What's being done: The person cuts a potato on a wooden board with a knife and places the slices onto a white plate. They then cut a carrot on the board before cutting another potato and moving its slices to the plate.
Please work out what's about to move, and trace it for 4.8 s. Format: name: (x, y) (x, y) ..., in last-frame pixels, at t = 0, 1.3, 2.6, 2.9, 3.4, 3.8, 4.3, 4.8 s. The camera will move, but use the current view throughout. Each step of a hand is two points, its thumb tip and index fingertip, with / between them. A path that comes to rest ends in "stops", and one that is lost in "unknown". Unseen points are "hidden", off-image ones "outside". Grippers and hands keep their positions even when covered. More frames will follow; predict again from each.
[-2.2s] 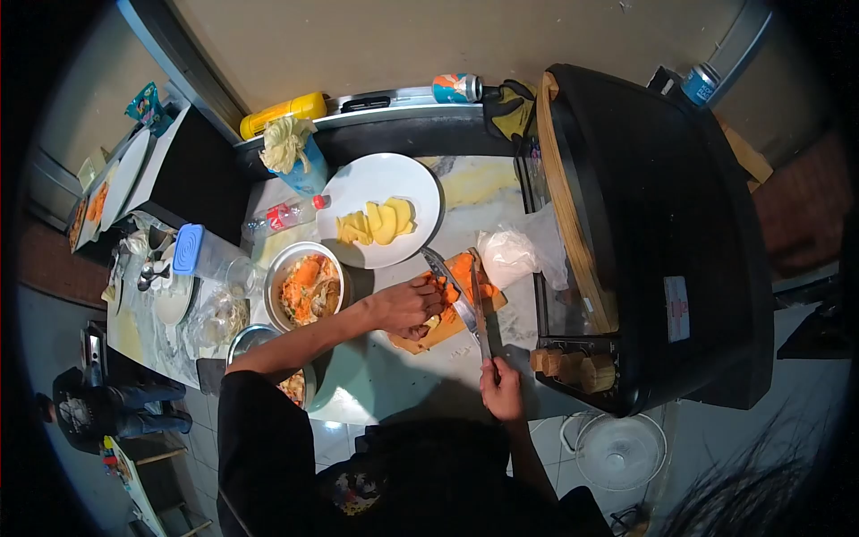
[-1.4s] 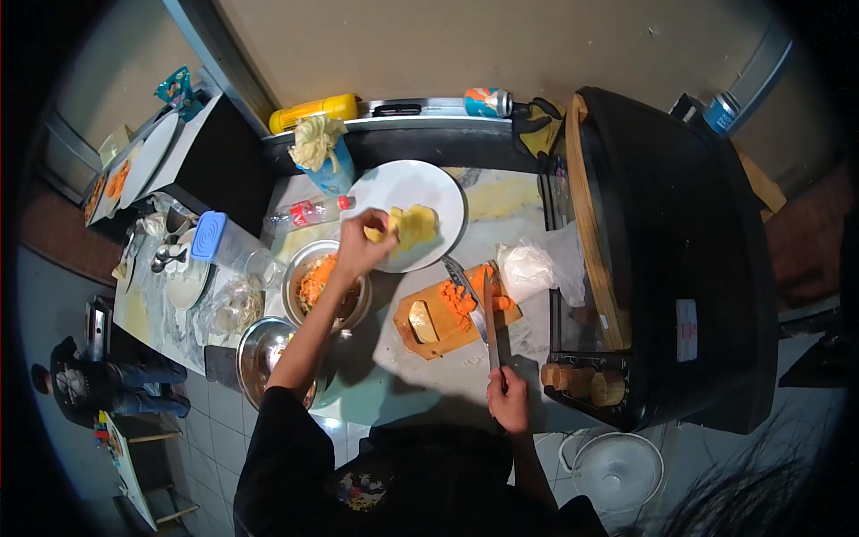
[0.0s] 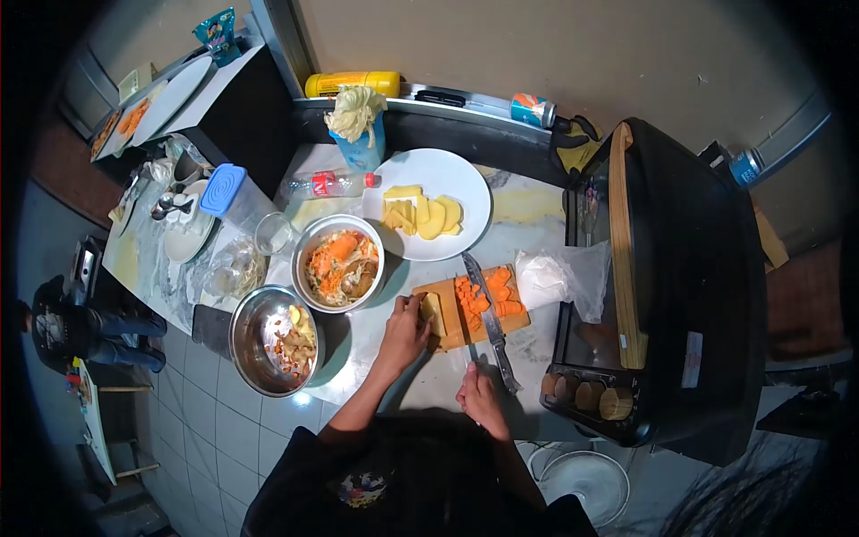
kitchen knife with a pointed plain blade: (466, 332) (455, 323) (452, 324) (450, 321) (450, 315) (451, 320) (449, 313) (451, 325)
left hand: (430, 319)/(423, 295) (438, 312)/(440, 290) stops
right hand: (469, 366)/(462, 395) (461, 358)/(457, 384) (454, 357)/(453, 378) (452, 349)/(454, 373) (452, 338)/(453, 364) (457, 353)/(457, 374) (452, 343)/(454, 368) (454, 355)/(455, 381)

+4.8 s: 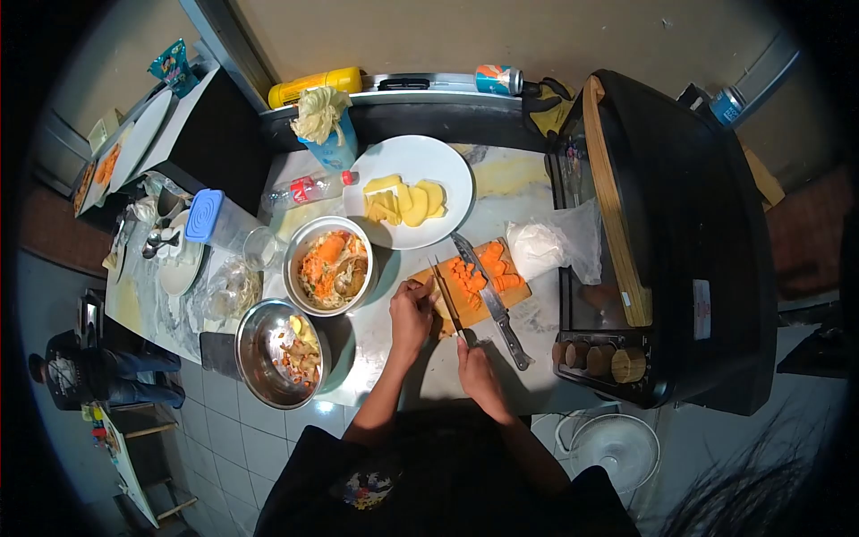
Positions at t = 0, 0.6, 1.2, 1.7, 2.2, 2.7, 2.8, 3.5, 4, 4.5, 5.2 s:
right hand: (459, 339)/(464, 364) (465, 337)/(465, 370) (455, 341)/(457, 359) (455, 340)/(457, 358) (452, 328)/(457, 352) (449, 323)/(454, 349) (451, 330)/(456, 356) (448, 326)/(454, 351) (458, 344)/(465, 372) (467, 351)/(472, 373) (451, 337)/(454, 361)

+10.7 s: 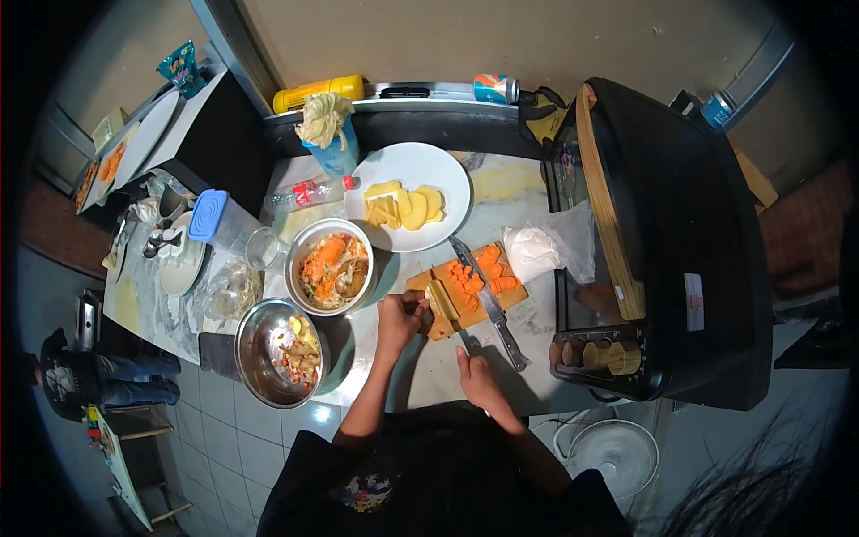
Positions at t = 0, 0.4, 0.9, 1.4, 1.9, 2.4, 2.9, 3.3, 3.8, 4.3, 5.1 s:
kitchen knife with a pointed plain blade: (451, 320) (438, 315) (438, 317) (436, 315) (458, 329) (471, 323) (469, 324) (469, 326) (466, 326) stops
peeled potato half: (439, 301) (439, 298) (440, 297) (439, 297) (439, 300) (440, 300) (443, 299) (443, 297) (444, 293) (439, 287) (394, 172)
left hand: (423, 304)/(423, 295) (419, 307)/(422, 297) (417, 308)/(421, 298) (418, 307)/(421, 298) (424, 304)/(423, 297) (431, 305)/(424, 294) (442, 308)/(429, 290) (444, 311)/(429, 288) (447, 300)/(434, 280) (441, 290)/(431, 272) (404, 182)/(391, 169)
right hand: (456, 348)/(462, 371) (450, 344)/(456, 367) (451, 344)/(458, 369) (444, 343)/(455, 365) (465, 360)/(472, 382) (489, 349)/(490, 368) (483, 344)/(486, 372) (485, 346)/(487, 374) (481, 347)/(484, 374) stops

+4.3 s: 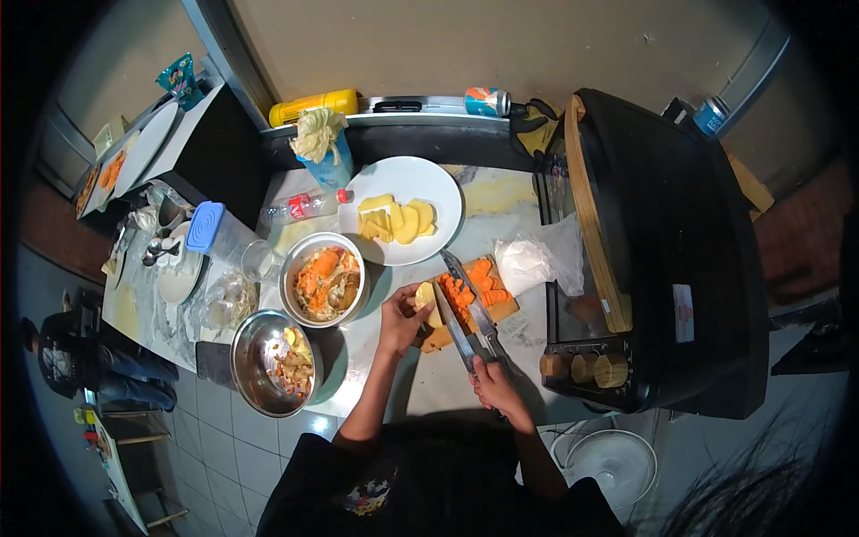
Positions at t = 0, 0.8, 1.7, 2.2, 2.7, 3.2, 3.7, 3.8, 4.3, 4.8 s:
peeled potato half: (427, 301) (384, 187) (383, 180) (381, 185) (375, 184) (375, 184) (375, 184) (375, 184) hidden hidden
broad oval potato slices: (405, 224) (405, 224) (405, 224) (405, 224) (405, 224) (405, 224) (405, 224) (408, 222) (406, 207) (390, 173)
left hand: (432, 303)/(422, 285) (396, 196)/(384, 184) (371, 198)/(389, 184) (368, 193)/(387, 185) (369, 180)/(383, 173) (375, 176)/(392, 163) (399, 239)/(412, 205) (398, 238)/(412, 206) (405, 212)/(411, 201) (389, 164)/(387, 159)
right hand: (475, 356)/(475, 385) (471, 360)/(471, 385) (467, 366)/(467, 377) (466, 379)/(465, 361) (468, 359)/(466, 372) (466, 368)/(469, 376) (467, 361)/(467, 377) stops

